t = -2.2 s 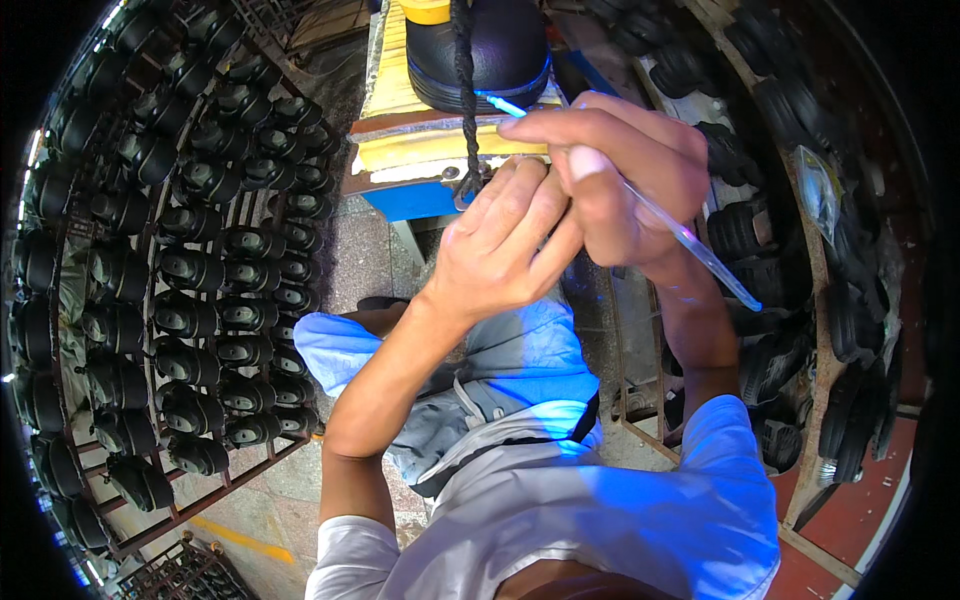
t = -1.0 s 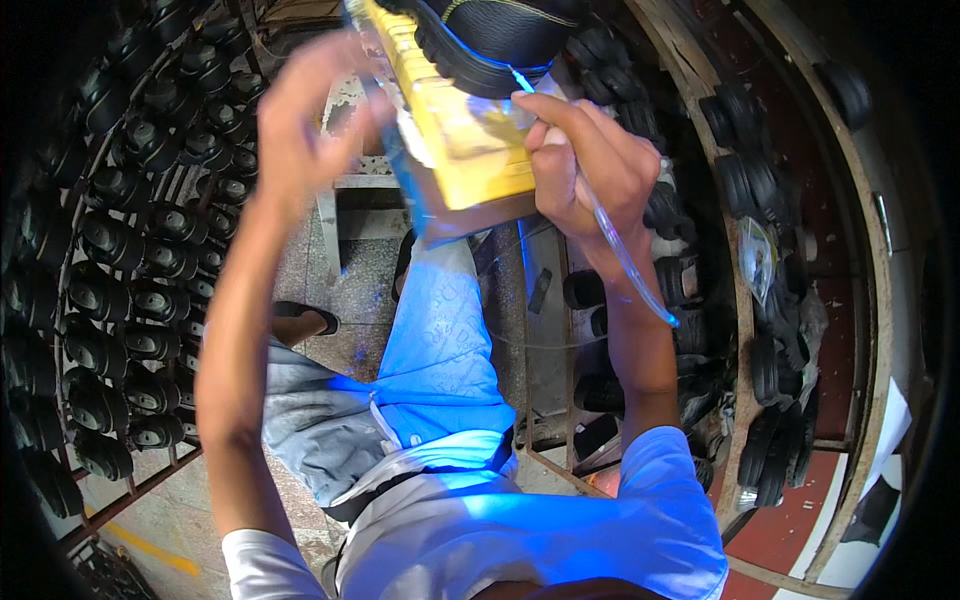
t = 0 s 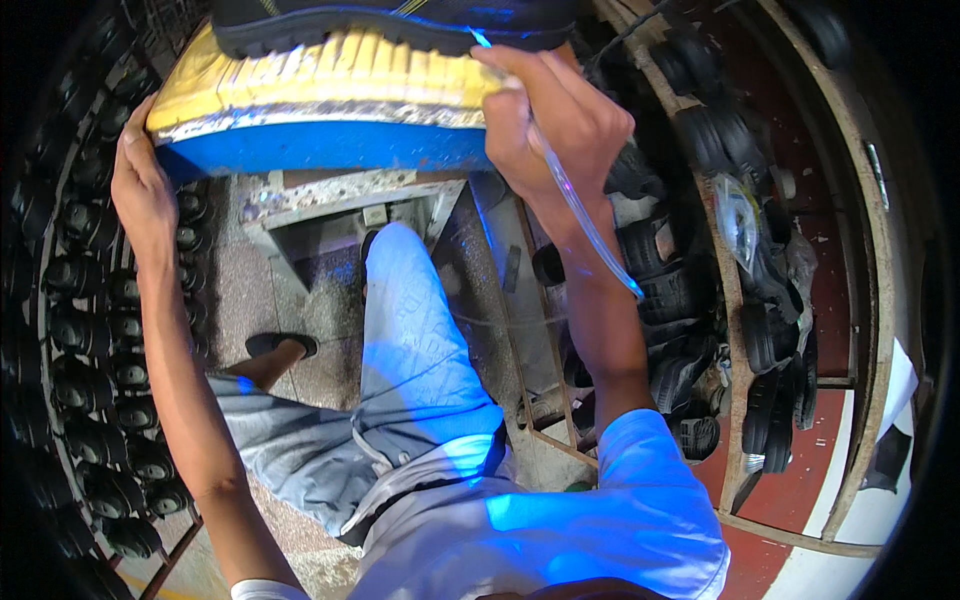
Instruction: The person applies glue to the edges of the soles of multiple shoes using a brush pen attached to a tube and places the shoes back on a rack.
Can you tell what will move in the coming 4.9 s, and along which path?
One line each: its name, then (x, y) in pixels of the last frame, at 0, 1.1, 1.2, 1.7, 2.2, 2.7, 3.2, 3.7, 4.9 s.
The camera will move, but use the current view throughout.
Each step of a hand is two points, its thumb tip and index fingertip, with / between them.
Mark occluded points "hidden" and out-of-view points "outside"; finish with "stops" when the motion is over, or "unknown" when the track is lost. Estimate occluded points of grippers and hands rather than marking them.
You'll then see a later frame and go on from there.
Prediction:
blue-tipped brush pen with clear tube: (533, 132) (470, 180) (447, 166) (507, 91) (530, 107) (357, 238) (308, 292) (343, 307) (296, 292)
yellow and blue rotating platform: (338, 112) (334, 96) (319, 111) (350, 111) (362, 118) (329, 111) stops
black rubber sole: (382, 30) (340, 39) (334, 50) (336, 53) (369, 5) (317, 24) stops
black shoe upper on green last: (390, 7) outside outside outside (128, 90) (182, 333) (203, 316) (222, 378) (223, 315)
left hand: (134, 129)/(157, 98) (209, 243)/(198, 203) (233, 274)/(224, 233) outside (53, 219)/(47, 156) (164, 388)/(159, 315) (183, 371)/(187, 330) (175, 381)/(176, 337) (230, 359)/(212, 314)
right hand: (505, 88)/(490, 60) (441, 123)/(430, 72) (405, 113)/(411, 69) (398, 59)/(422, 2) (406, 54)/(444, 4) (251, 209)/(237, 194) (241, 284)/(210, 281) (281, 307)/(248, 294) (243, 342)/(205, 235)

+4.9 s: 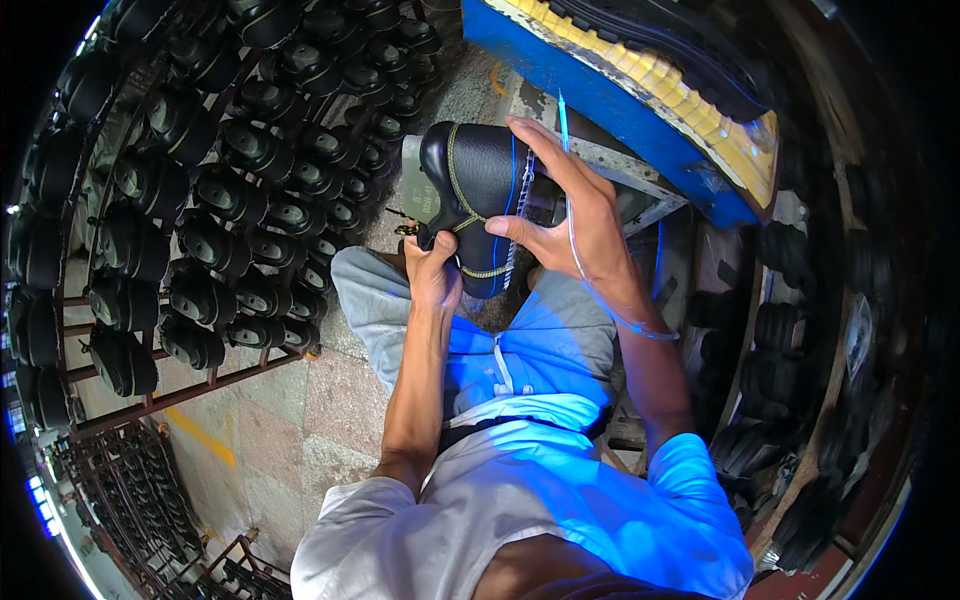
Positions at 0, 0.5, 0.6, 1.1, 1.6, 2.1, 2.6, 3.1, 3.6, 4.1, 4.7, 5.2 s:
blue-tipped brush pen with clear tube: (570, 210) (644, 223) (740, 240) (762, 165) (779, 159) (791, 163) (800, 166) (789, 184) (789, 167) (778, 166) (824, 150) (676, 232)
black rubber sole: (667, 45) (667, 45) (667, 45) (686, 55) (637, 54) (632, 52) (626, 44) (639, 46) (639, 42) (632, 44) (614, 48) (629, 49)
black shoe upper on green last: (468, 195) (500, 197) (468, 181) outside (672, 12) (651, 2) (652, 5) (639, 3) (654, 5) (648, 10) (639, 23) (630, 30)
left hand: (445, 235)/(431, 193) (474, 244)/(427, 183) (452, 226)/(402, 166) outside outside (547, 14)/outside outside outside outside outside (501, 7)/outside (544, 32)/outside
right hand: (492, 224)/(515, 125) (596, 148)/(592, 125) (708, 148)/(706, 121) (709, 106)/(731, 62) (716, 102)/(723, 57) (716, 99)/(725, 57) (722, 96)/(729, 54) (719, 104)/(733, 61) (738, 79)/(734, 51) (734, 83)/(737, 52) (824, 48)/(790, 16) (694, 210)/(684, 205)

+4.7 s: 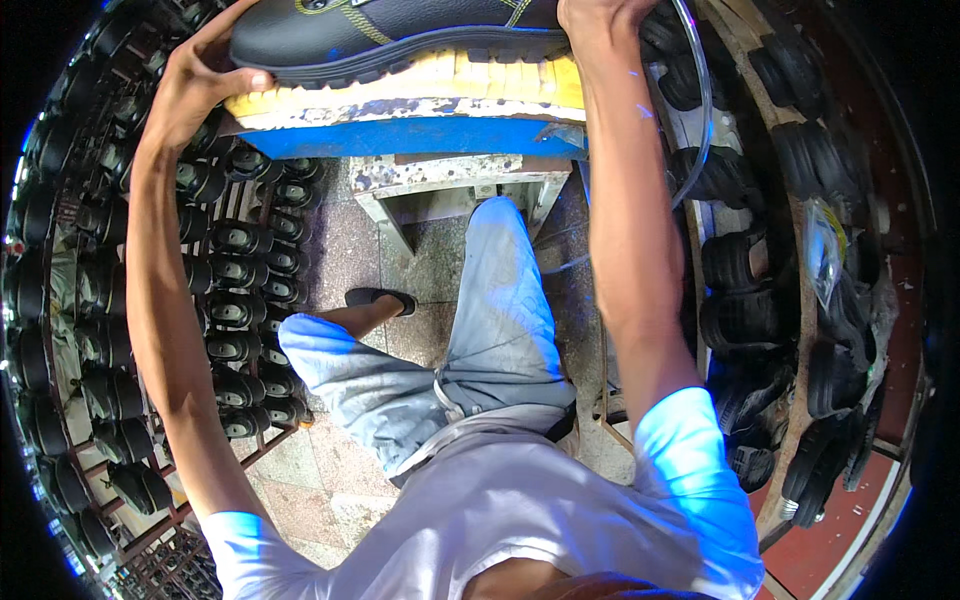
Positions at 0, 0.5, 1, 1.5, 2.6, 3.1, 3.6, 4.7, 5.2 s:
blue-tipped brush pen with clear tube: (693, 37) (585, 191) (524, 237) (493, 265) (539, 118) (600, 178) (496, 183) (604, 93) (635, 116)
yellow and blue rotating platform: (413, 109) (429, 106) (407, 145) (388, 161) (411, 102) (450, 122) (386, 153) (443, 96) (443, 96)
black rubber sole: (405, 54) (407, 44) (393, 110) (430, 133) (390, 43) (429, 38) (393, 75) (426, 45) outside
black shoe upper on green last: (398, 21) (352, 58) (325, 100) (383, 86) (371, 28) (450, 12) (390, 23) outside (185, 224)
left hand: (265, 92)/outside (280, 115)/(235, 19) (367, 211)/(316, 216) (482, 243)/(448, 262) (271, 127)/(224, 132) (324, 78)/(292, 60) (275, 201)/(291, 163) outside (172, 289)/(154, 187)
right hand: outside (595, 161)/(582, 161) (510, 224)/(448, 174) (450, 226)/(394, 194) (494, 60)/(449, 45) (572, 122)/(534, 90) (457, 129)/(416, 105) (484, 57)/outside (500, 49)/(535, 3)

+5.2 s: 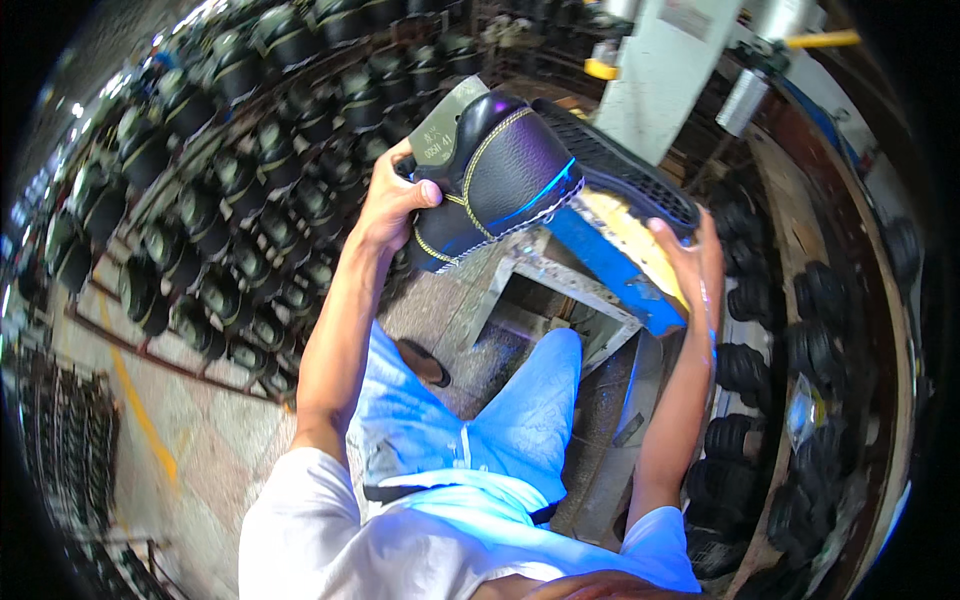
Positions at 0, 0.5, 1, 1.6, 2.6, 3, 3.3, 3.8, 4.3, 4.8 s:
blue-tipped brush pen with clear tube: (705, 300) (715, 304) (715, 313) (745, 327) (582, 344) (519, 349) (591, 328) (697, 294) (715, 273) (727, 262)
black rubber sole: (622, 168) (622, 170) (627, 185) (666, 210) (676, 211) (612, 170) (612, 170) (655, 210) (605, 196) (586, 194)
black shoe upper on green last: (487, 177) (381, 266) (417, 288) (405, 224) (410, 196) hidden hidden hidden hidden hidden
black shoe upper on green last: hidden hidden hidden hidden (449, 199) (437, 283) (500, 343) (578, 139) (629, 158) (612, 152)
left hand: (442, 195)/(449, 139) (370, 239)/(396, 217) (427, 318)/(432, 271) (403, 222)/(411, 208) (445, 194)/(428, 181) (430, 337)/(384, 297) (448, 312)/(481, 254) (503, 193)/(499, 99) (561, 159)/(567, 101) (516, 127)/(543, 98)
right hand: (653, 224)/(682, 207) (659, 225)/(691, 210) (664, 233)/(700, 215) (728, 258)/(742, 247) (756, 257)/(762, 251) (489, 327)/(500, 297) (569, 368)/(516, 351) (658, 228)/(686, 206) (659, 230)/(675, 196) (663, 228)/(679, 199)

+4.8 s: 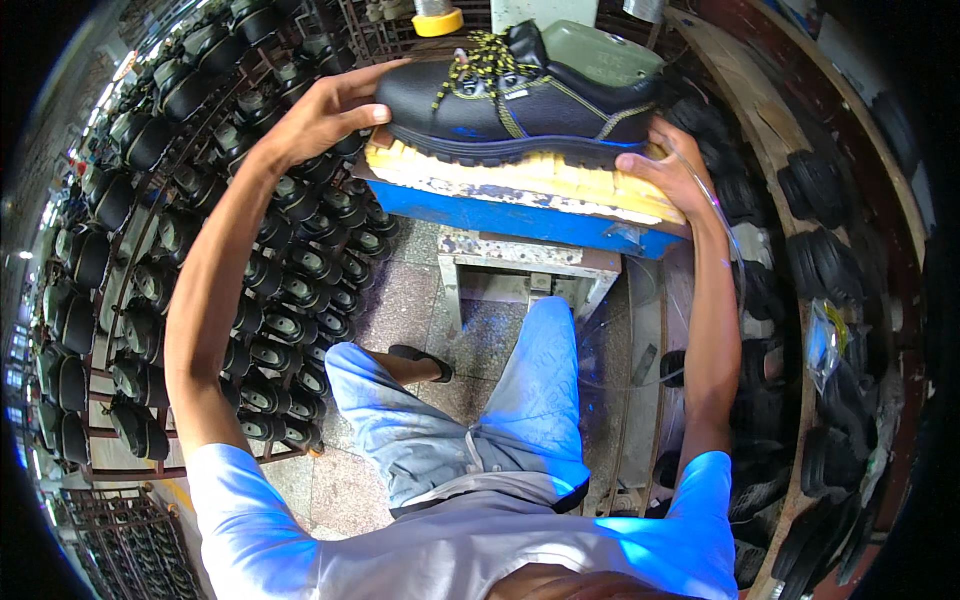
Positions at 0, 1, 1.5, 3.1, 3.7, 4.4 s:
blue-tipped brush pen with clear tube: (701, 183) (703, 191) (691, 206) (732, 230) (682, 327) (619, 294)
yellow and blue rotating platform: (518, 192) (518, 192) (518, 192) (520, 188) (499, 243) (491, 232)
black rubber sole: (510, 151) (544, 152) (546, 151) (514, 141) (529, 230) (502, 215)
black shoe upper on green last: (518, 97) (552, 100) (553, 102) (526, 100) (540, 182) (512, 176)
left hand: (390, 117)/(413, 67) (484, 137)/(459, 72) (473, 132)/(454, 64) (411, 122)/(414, 76) (546, 326)/(564, 308) (474, 302)/(490, 287)
right hand: (611, 165)/(622, 121) (633, 143)/(629, 113) (624, 147)/(624, 117) (729, 155)/(712, 126) (692, 329)/(655, 278) (603, 261)/(560, 240)

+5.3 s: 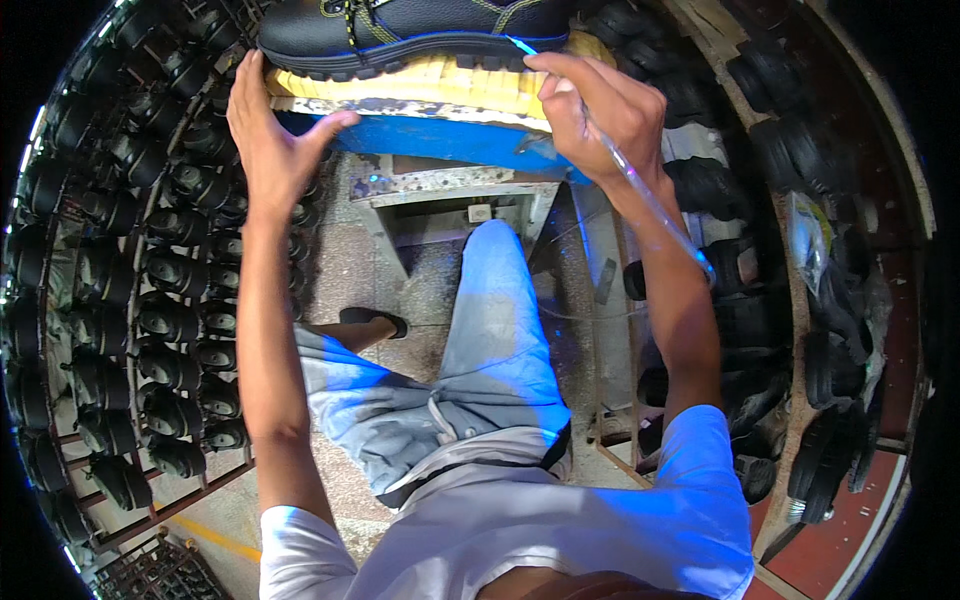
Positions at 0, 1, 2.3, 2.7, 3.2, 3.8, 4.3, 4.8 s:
blue-tipped brush pen with clear tube: (600, 135) (524, 130) (682, 216) (570, 173) (435, 206) (351, 235) (320, 167) (301, 121)
yellow and blue rotating platform: (427, 109) (447, 108) (434, 109) (471, 151) (276, 132) stops
black rubber sole: (413, 55) (477, 40) (450, 57) (468, 79) (228, 64) stops
black shoe upper on green last: (413, 21) (485, 26) (464, 6) outside (354, 59) (297, 246) (275, 137) (266, 145)
left hand: (351, 112)/(260, 51) (251, 103)/(278, 80) (257, 106)/(264, 90) (403, 43)/outside (476, 106)/(419, 5) (308, 268)/(278, 232) (353, 272)/(348, 258) (370, 274)/(368, 263)
right hand: (563, 82)/(539, 61) (492, 74)/(464, 53) (639, 140)/(605, 89) (469, 113)/(533, 51) (529, 68)/(537, 18) (310, 253)/(317, 220) (276, 150)/(281, 130) (240, 113)/(259, 95)

